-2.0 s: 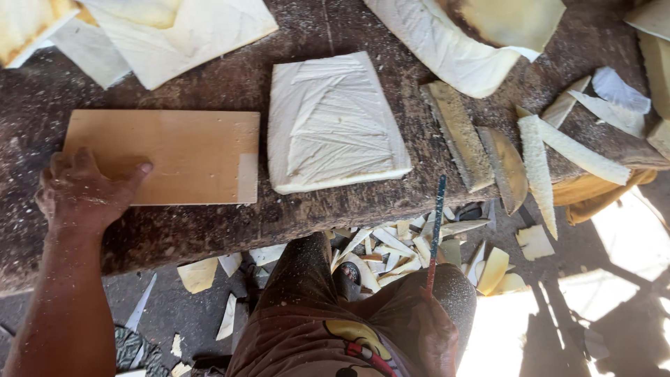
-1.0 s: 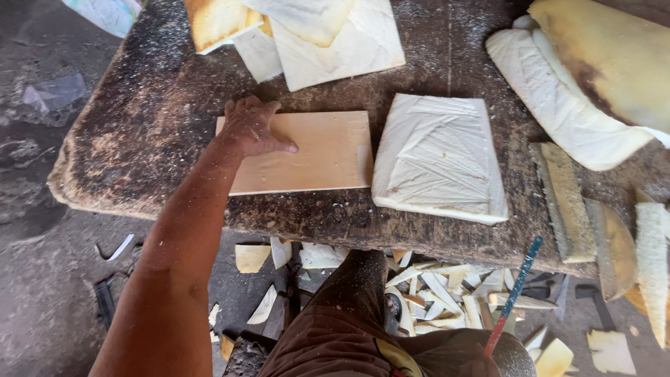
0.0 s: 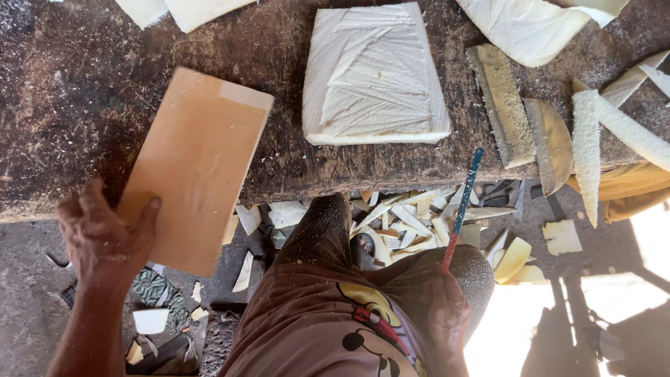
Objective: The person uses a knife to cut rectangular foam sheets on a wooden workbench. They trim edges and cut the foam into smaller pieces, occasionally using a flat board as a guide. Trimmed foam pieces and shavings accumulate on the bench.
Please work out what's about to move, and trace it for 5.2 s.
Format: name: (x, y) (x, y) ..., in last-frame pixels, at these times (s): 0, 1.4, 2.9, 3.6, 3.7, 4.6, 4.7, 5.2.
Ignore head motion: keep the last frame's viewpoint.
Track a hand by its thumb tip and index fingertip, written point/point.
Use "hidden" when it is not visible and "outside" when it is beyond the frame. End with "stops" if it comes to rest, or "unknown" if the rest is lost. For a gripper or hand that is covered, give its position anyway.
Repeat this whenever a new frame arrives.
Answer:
tan rectangular guide board: (195, 168) (380, 64) (381, 65) (379, 61) (382, 64) (386, 45) stops
white foam slab: (374, 75) (374, 75) (440, 95) (440, 88) (441, 87) (328, 74) stops
blue and red hacksaw blade: (462, 212) (443, 129) (369, 95) (365, 99) (367, 100) (447, 82) (448, 75) (443, 60)
left hand: (157, 209)/(96, 188) (355, 155)/(327, 86) (353, 151)/(340, 100) (348, 149)/(337, 99) (348, 150)/(340, 103) (430, 78)/(418, 36) (430, 78)/(422, 36) (431, 80)/(427, 37)
right hand: (439, 280)/(437, 267) (452, 204)/(458, 188) (424, 148)/(435, 129) (425, 146)/(435, 128) (426, 146)/(436, 128) (454, 169)/(458, 144) (452, 171)/(456, 146) (438, 156)/(454, 116)

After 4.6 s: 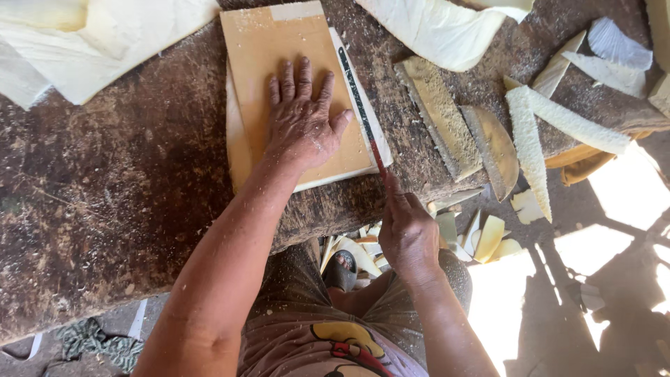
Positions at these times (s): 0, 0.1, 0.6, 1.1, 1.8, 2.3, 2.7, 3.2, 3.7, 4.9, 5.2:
blue and red hacksaw blade: (362, 113) (362, 107) (352, 92) (346, 83) (341, 84) (347, 94) (351, 90) (357, 128) (368, 155) (364, 138) (366, 129)
right hand: (394, 196)/(391, 171) (393, 199)/(390, 174) (377, 186)/(379, 146) (376, 169)/(371, 133) (372, 151)/(361, 133) (381, 160)/(368, 136) (381, 153)/(368, 132) (382, 182)/(371, 161) (393, 225)/(384, 191) (388, 226)/(383, 186) (388, 220)/(381, 178)

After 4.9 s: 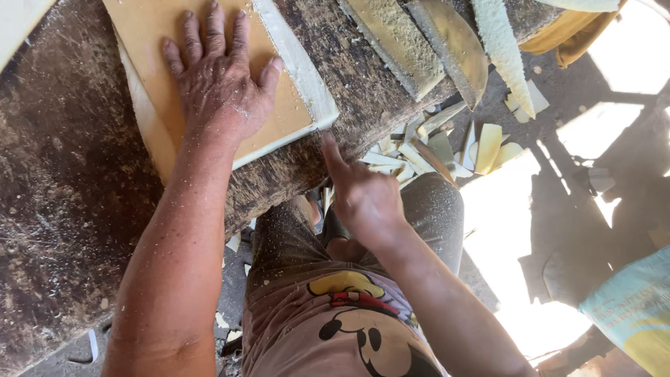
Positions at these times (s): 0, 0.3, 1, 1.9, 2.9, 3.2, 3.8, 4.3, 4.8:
blue and red hacksaw blade: (298, 94) (298, 83) (303, 97) (285, 76) (266, 47) (301, 103) (287, 79) (366, 115) hidden
smooth white foam wedge strip: hidden hidden hidden hidden hidden hidden hidden (324, 38) (300, 39)
right hand: (354, 183)/(333, 142) (353, 176)/(330, 133) (357, 192)/(337, 152) (343, 157)/(321, 120) (321, 120)/(292, 86) (345, 174)/(325, 142) (344, 159)/(318, 122) (412, 198)/(416, 174) (341, 94)/(358, 67)

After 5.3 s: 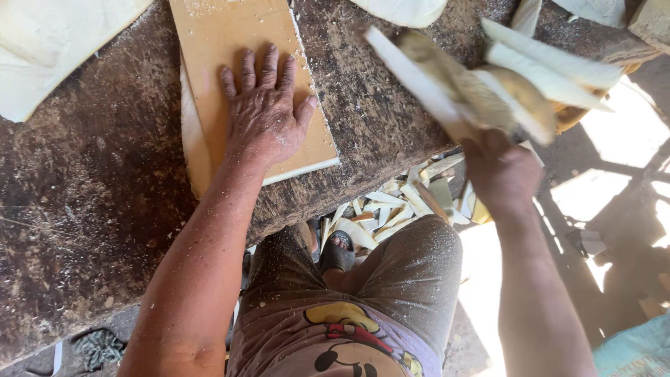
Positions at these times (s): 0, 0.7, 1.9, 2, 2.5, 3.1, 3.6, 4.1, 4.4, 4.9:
tan rectangular guide board: (253, 79) (208, 142) (297, 108) (306, 108) (306, 108) (303, 111) (295, 137) (301, 137) (292, 136) (292, 136)
white foam slab: (195, 136) (120, 169) (292, 31) (304, 30) (315, 33) (326, 31) (326, 63) (341, 65) (333, 54) (333, 54)
blue and red hacksaw blade: hidden (578, 147) (443, 178) (440, 177) (414, 47) (351, 44) (348, 72) (387, 69) (343, 80) (320, 50)
long curved white foam strip: (555, 57) (573, 40) stops
left hand: (314, 99)/(286, 55) (255, 205)/(254, 158) (196, 81)/(169, 32) (205, 64)/(159, 26) (265, 117)/(207, 87) (256, 115)/(211, 79) (251, 137)/(205, 99) (272, 112)/(227, 64) (340, 98)/(309, 52) (335, 98)/(310, 55)
right hand: (467, 141)/(480, 146) (540, 229)/(541, 229) (448, 270)/(452, 246) (447, 261)/(453, 238) (436, 128)/(427, 132) (394, 125)/(383, 122) (380, 164)/(373, 149) (408, 167)/(404, 150) (387, 162)/(379, 133) (369, 131)/(361, 96)

